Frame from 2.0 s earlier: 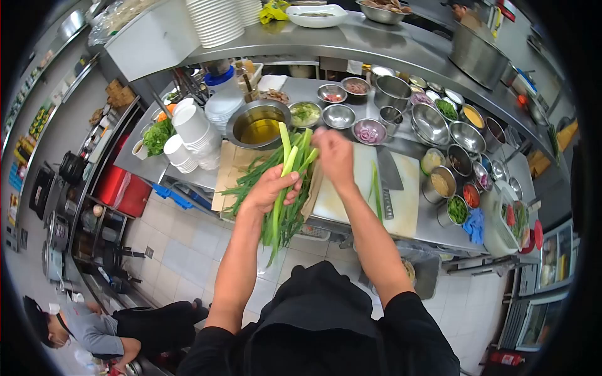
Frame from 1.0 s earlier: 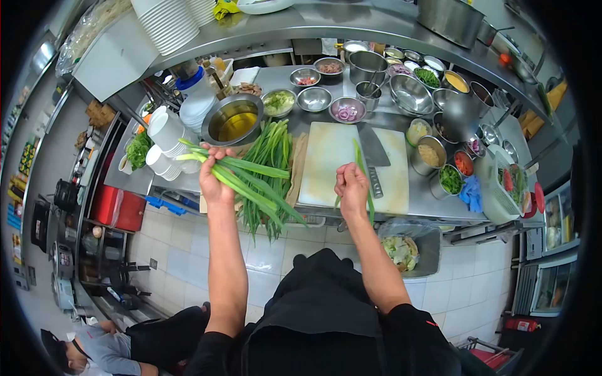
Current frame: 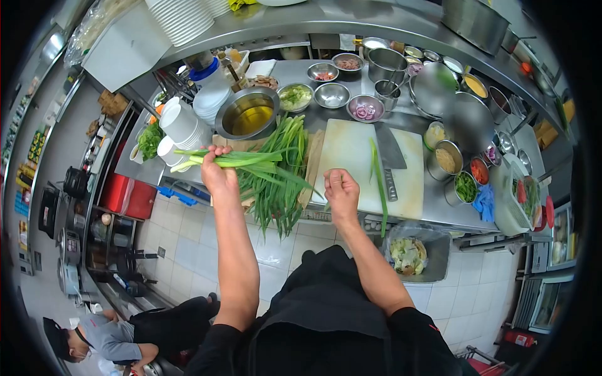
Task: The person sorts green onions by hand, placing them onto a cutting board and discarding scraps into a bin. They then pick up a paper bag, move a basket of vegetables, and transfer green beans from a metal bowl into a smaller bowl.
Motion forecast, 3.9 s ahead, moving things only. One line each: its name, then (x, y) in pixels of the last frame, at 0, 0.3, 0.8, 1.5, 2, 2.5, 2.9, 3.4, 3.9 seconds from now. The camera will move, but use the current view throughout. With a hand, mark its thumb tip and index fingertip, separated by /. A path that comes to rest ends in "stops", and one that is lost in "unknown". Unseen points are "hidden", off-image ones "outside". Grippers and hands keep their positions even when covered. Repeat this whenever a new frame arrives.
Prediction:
bunch of pale-stemmed green onions: (240, 163) (241, 156) (269, 161) (376, 167) stops
long green onion leaf: (380, 186) (380, 186) (380, 186) (380, 186) (380, 186) (380, 186) (380, 186) (380, 186) (390, 219)
left hand: (216, 149)/(205, 143) (220, 139)/(211, 134) (248, 140)/(239, 133) (370, 148)/(356, 138) (289, 131)/(287, 127) (273, 124)/(273, 127) (391, 214)/(393, 210) (296, 155)/(296, 154) (341, 208)/(340, 200)
right hand: (329, 171)/(322, 171) (313, 169)/(303, 172) (348, 192)/(348, 197) (435, 249)/(439, 248) (402, 260)/(408, 258) (385, 251)/(386, 248) (414, 246)/(416, 241) (372, 238)/(375, 230) (398, 211)/(393, 205)

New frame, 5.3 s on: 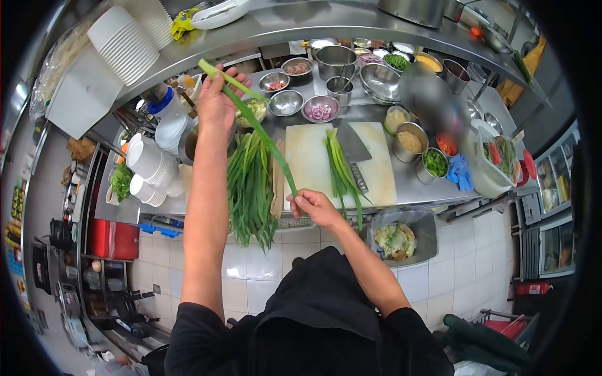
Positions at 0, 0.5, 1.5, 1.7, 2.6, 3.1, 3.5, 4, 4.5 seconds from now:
slender green onion: (254, 122) (311, 154) (327, 165) (327, 165) (327, 165) (327, 165) hidden hidden hidden
long forked green onion: hidden hidden (234, 146) (226, 126) (197, 148) (237, 141) (323, 168) stops
left hand: (219, 71)/(224, 65) (285, 124)/(292, 127) (235, 114)/(239, 116) (221, 83)/(226, 81) (143, 111)/(147, 104) (179, 98)/(182, 92) (304, 121)/(308, 124) (255, 143)/(247, 140) (218, 77)/(221, 76)
right hand: (297, 197)/(290, 200) (403, 230)/(396, 234) (342, 231)/(345, 223) (283, 179)/(281, 165) (315, 164)/(310, 166) (323, 203)/(318, 210) (409, 231)/(406, 235) (394, 240)/(401, 238) (327, 235)/(326, 229)

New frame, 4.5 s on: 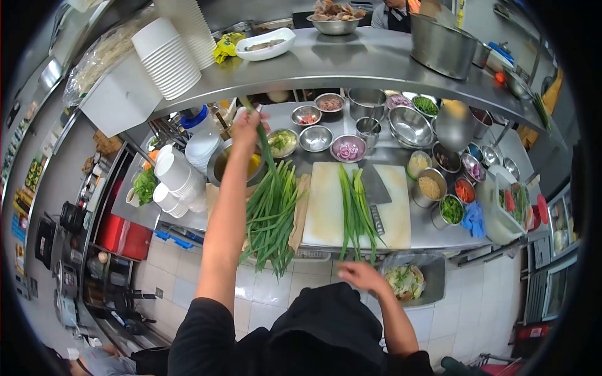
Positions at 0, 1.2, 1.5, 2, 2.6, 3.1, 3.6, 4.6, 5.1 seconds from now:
green onion: (263, 141) (349, 203) (349, 203) (349, 203) hidden hidden hidden hidden hidden
thin green onion: hidden hidden hidden (312, 185) (344, 207) (345, 208) hidden hidden hidden
long green onion: hidden hidden hidden hidden hidden hidden (282, 178) (307, 182) (300, 181)
left hand: (257, 109)/(260, 108) (315, 178)/(307, 176) (292, 191)/(287, 187) (301, 148)/(301, 151) (341, 180)/(338, 179) (290, 196)/(287, 193) (281, 167)/(285, 161) (292, 141)/(298, 139) (266, 135)/(272, 131)
right hand: (341, 272)/(340, 266) (416, 274)/(427, 275) (377, 285)/(379, 280) (331, 220)/(328, 224) (409, 273)/(414, 271) (396, 279)/(410, 271) (320, 200)/(322, 188) (338, 189)/(316, 205) (352, 224)/(347, 239)

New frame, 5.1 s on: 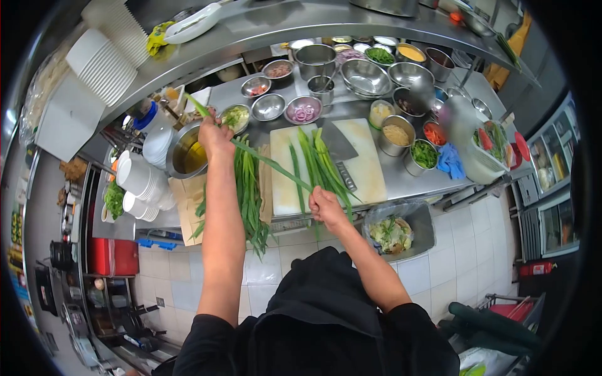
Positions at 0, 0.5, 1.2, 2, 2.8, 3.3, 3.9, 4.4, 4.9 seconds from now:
long green onion: (252, 152) (311, 168) (309, 173) (309, 173) hidden hidden hidden hidden hidden
green onion: hidden hidden (239, 158) (247, 147) (308, 169) (308, 169) (308, 169) hidden hidden
bunch of dark leafy green onions: hidden hidden hidden hidden hidden hidden (241, 169) (220, 140) (218, 140)
left hand: (208, 113)/(213, 108) (293, 132)/(298, 136) (238, 144)/(240, 144) (214, 111)/(217, 108) (254, 161)/(252, 159) (273, 163)/(262, 164) (247, 147)/(247, 149) (199, 111)/(209, 107) (178, 101)/(185, 98)
right hand: (318, 186)/(316, 202) (405, 223)/(404, 233) (351, 245)/(353, 240) (324, 212)/(322, 219) (399, 237)/(401, 238) (370, 238)/(370, 244) (331, 244)/(334, 244) (243, 172)/(243, 161) (272, 176)/(259, 188)

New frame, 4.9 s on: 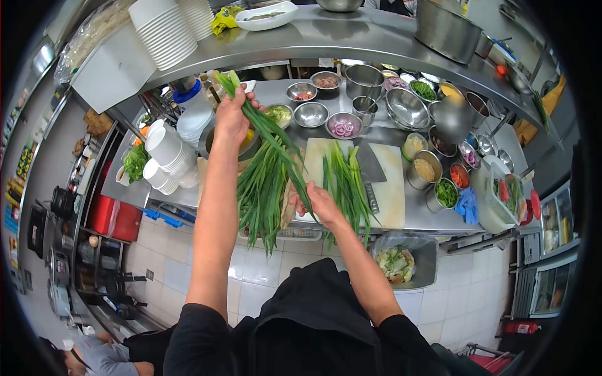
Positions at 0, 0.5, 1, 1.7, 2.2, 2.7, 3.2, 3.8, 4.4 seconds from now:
bunch of dark leafy green onions: (268, 133) (255, 131) (245, 138) (336, 191) (341, 184) stops
thick green onion: hidden hidden hidden hidden hidden (269, 154) (254, 133) (244, 158) (255, 156)
left hand: (240, 85)/(246, 84) (227, 79)/(234, 77) unknown
right hand: (311, 180)/(294, 189) (345, 174)/(334, 176) (320, 178)/(312, 174) (434, 237)/(431, 239) (412, 255)/(424, 254) (363, 272)/(367, 267) (265, 176)/(279, 150) (290, 203)/(275, 210) (342, 216)/(341, 221)

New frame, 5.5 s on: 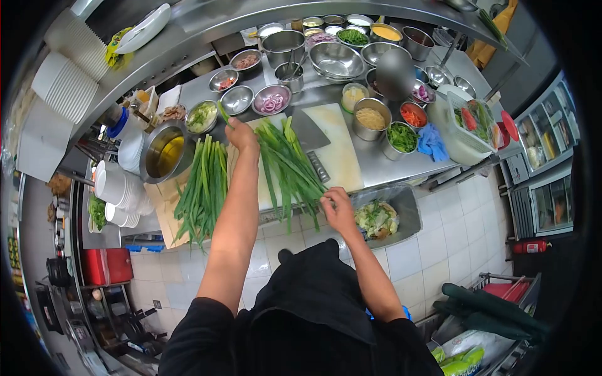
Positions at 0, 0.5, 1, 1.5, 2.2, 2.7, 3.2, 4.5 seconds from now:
thick green onion: (268, 155) (283, 162) (289, 161) (289, 161) hidden hidden hidden hidden
green onion: hidden hidden hidden (217, 152) (276, 167) (281, 164) (281, 164) hidden
green onion: hidden hidden hidden hidden hidden hidden (202, 163) (278, 170)
left hand: (232, 117)/(237, 119) (255, 121)/(257, 127) (219, 162)/(213, 165) (214, 129)/(216, 129) (251, 142)/(256, 140) (223, 156)/(217, 159) (188, 134)/(196, 129) (227, 147)/(224, 146)
right hand: (323, 200)/(326, 196) (389, 207)/(386, 205) (374, 227)/(380, 224) (241, 183)/(242, 167) (371, 201)/(370, 204) (371, 226)/(376, 224) (296, 241)/(299, 236) (394, 214)/(397, 214)

